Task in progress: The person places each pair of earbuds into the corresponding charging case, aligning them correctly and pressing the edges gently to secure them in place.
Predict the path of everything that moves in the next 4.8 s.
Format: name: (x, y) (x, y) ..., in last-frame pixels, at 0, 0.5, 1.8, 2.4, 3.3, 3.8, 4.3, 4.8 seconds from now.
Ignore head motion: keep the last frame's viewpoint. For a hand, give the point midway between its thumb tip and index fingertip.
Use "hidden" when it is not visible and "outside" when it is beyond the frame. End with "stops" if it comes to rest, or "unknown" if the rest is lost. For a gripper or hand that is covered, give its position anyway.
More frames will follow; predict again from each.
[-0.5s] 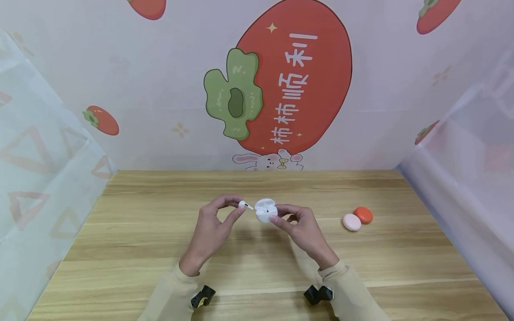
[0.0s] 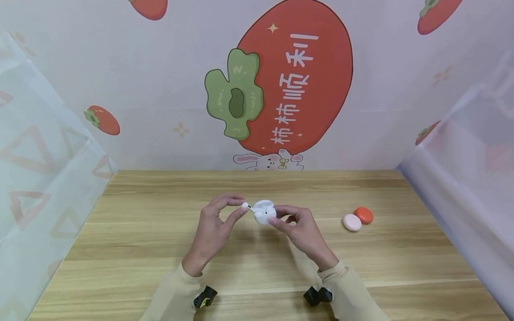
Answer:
white earbud: (247, 207) (250, 210) (257, 215) (257, 216) (254, 221) (255, 220) hidden hidden
left hand: (247, 209) (250, 213) (253, 219) (252, 218) (249, 214) (251, 216) (253, 217) (255, 218)

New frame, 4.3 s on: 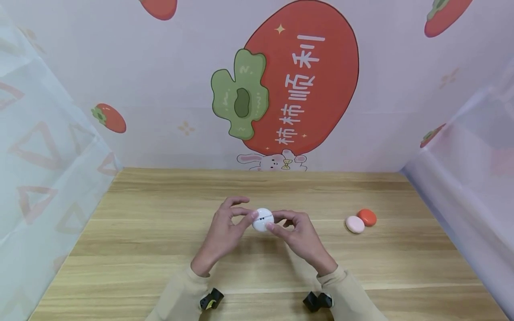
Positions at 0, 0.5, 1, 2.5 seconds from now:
white round charging case: (263, 220) (264, 220) (269, 215) (322, 227)
left hand: (257, 216) (259, 218) (253, 209) (226, 193)
right hand: (265, 223) (266, 222) (272, 218) (326, 231)

